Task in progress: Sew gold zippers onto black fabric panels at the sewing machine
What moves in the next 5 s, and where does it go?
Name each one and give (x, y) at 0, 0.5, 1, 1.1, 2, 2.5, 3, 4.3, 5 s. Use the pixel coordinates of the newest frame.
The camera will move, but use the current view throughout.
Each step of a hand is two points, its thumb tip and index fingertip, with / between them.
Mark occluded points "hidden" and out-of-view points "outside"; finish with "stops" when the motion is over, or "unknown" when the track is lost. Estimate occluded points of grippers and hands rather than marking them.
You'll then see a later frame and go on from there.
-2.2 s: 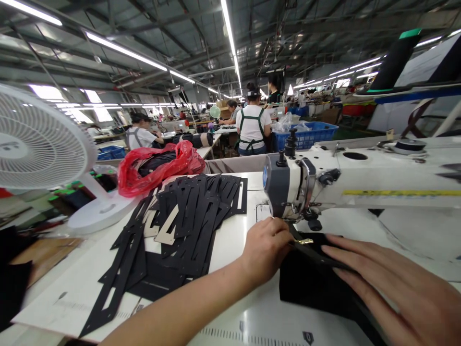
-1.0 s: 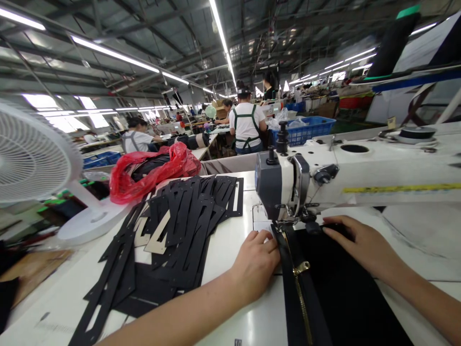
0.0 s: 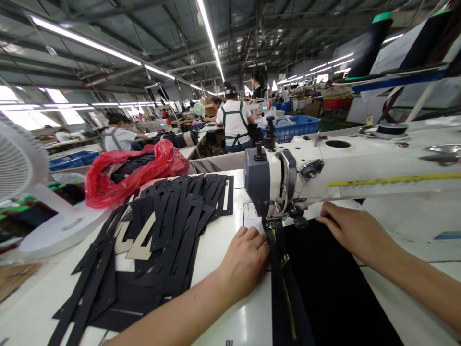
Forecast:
black fabric panel with gold zipper: (321, 288) (310, 279) (316, 292) (318, 292) (313, 277) (312, 277) (309, 267) (305, 240) (304, 239)
left hand: (267, 255)/(267, 259) (264, 249)/(272, 241) (271, 252)/(276, 251) (274, 253)/(276, 253) (274, 263)/(280, 258) (274, 273)/(281, 267) (274, 264)/(279, 262) (271, 273)/(280, 267) (277, 271)/(281, 273)
right hand: (317, 220)/(322, 223) (287, 247)/(273, 234) (288, 243)/(273, 235) (289, 242)/(274, 235) (296, 263)/(286, 254) (295, 269)/(280, 249) (294, 261)/(279, 243) (292, 281)/(283, 259) (294, 258)/(288, 266)

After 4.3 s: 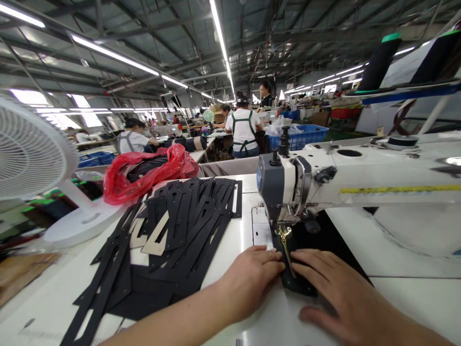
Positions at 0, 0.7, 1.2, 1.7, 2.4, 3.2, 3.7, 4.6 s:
black fabric panel with gold zipper: (316, 245) (315, 244) (315, 262) (307, 265) (323, 250) (318, 234) (317, 231) (319, 226)
left hand: (281, 276)/(289, 271) (287, 274)/(290, 277) (291, 276)/(292, 279) (287, 278)/(291, 279) (290, 275)/(293, 275) (284, 247)/(282, 253) (281, 252)/(285, 251) (275, 241)/(277, 248)
right hand: (302, 285)/(293, 263) (304, 261)/(298, 270) (285, 233)/(290, 237) (293, 231)/(295, 234) (313, 282)/(290, 271) (302, 251)/(282, 246) (304, 253)/(285, 245) (305, 237)/(282, 236)

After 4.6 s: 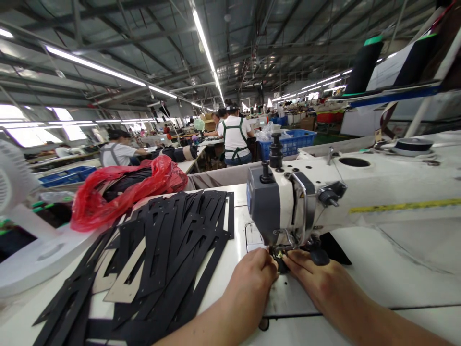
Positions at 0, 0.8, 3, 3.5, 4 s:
black fabric panel with gold zipper: (324, 247) (322, 247) (347, 285) (338, 280) (349, 311)
left hand: (274, 268)/(277, 276) (275, 266)/(279, 271) outside outside/(393, 340) (274, 277)/(277, 272)

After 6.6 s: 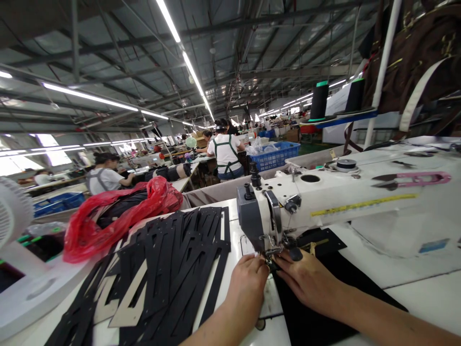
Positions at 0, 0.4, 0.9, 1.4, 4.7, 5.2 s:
black slotted zipper frame strip: hidden hidden hidden hidden (158, 264) (197, 293)
left hand: (265, 269)/(271, 272) (266, 268)/(270, 274) (265, 265)/(269, 270) (267, 268)/(270, 272) (151, 284)/(166, 263) unknown

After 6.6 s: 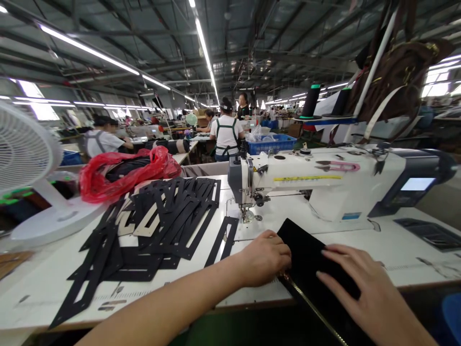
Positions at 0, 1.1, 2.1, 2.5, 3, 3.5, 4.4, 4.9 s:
black fabric panel with gold zipper: (313, 274) (302, 269) (290, 256) (285, 254) (283, 254) (284, 255) (278, 254) (275, 247)
black slotted zipper frame strip: (223, 243) (223, 243) (223, 243) (223, 243) (223, 243) (221, 263) (247, 256) (248, 237)
left hand: (289, 265)/(288, 268) (270, 310)/(266, 287) (266, 286)/(258, 223) (266, 285)/(257, 223) (246, 332)/(255, 284) (198, 294)/(219, 269) (239, 245)/(247, 239) (237, 242)/(246, 234)
right hand: (322, 272)/(322, 254) (264, 234)/(267, 235) (289, 217)/(292, 218) (262, 243)/(254, 227) (262, 242)/(255, 225) (263, 243)/(256, 225) (258, 252)/(245, 233) (253, 249)/(240, 228)

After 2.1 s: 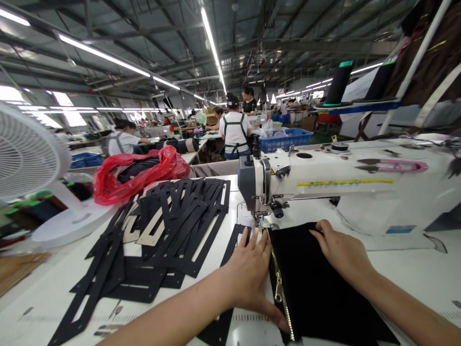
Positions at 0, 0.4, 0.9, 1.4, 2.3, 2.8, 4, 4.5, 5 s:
black fabric panel with gold zipper: (321, 284) (314, 282) (310, 279) (312, 282) (305, 281) (300, 271) (302, 269) (299, 260) (298, 245)
black slotted zipper frame strip: (227, 274) (227, 274) (227, 274) (232, 290) (265, 286) (266, 260) (267, 263) (263, 257) (263, 242)
left hand: (292, 329)/(277, 237) (290, 326)/(275, 236) outside/(276, 325) (206, 321)/(230, 290) (253, 264)/(263, 255) (251, 259)/(261, 249) (253, 256)/(262, 249) (258, 250)/(264, 244) (262, 239)/(266, 238)
right hand: (316, 229)/(318, 230) (282, 262)/(271, 240) (282, 260)/(272, 238) (283, 262)/(273, 238) (277, 273)/(260, 249) (271, 270)/(255, 242) (278, 274)/(260, 246) (278, 268)/(259, 244) (278, 254)/(262, 230)

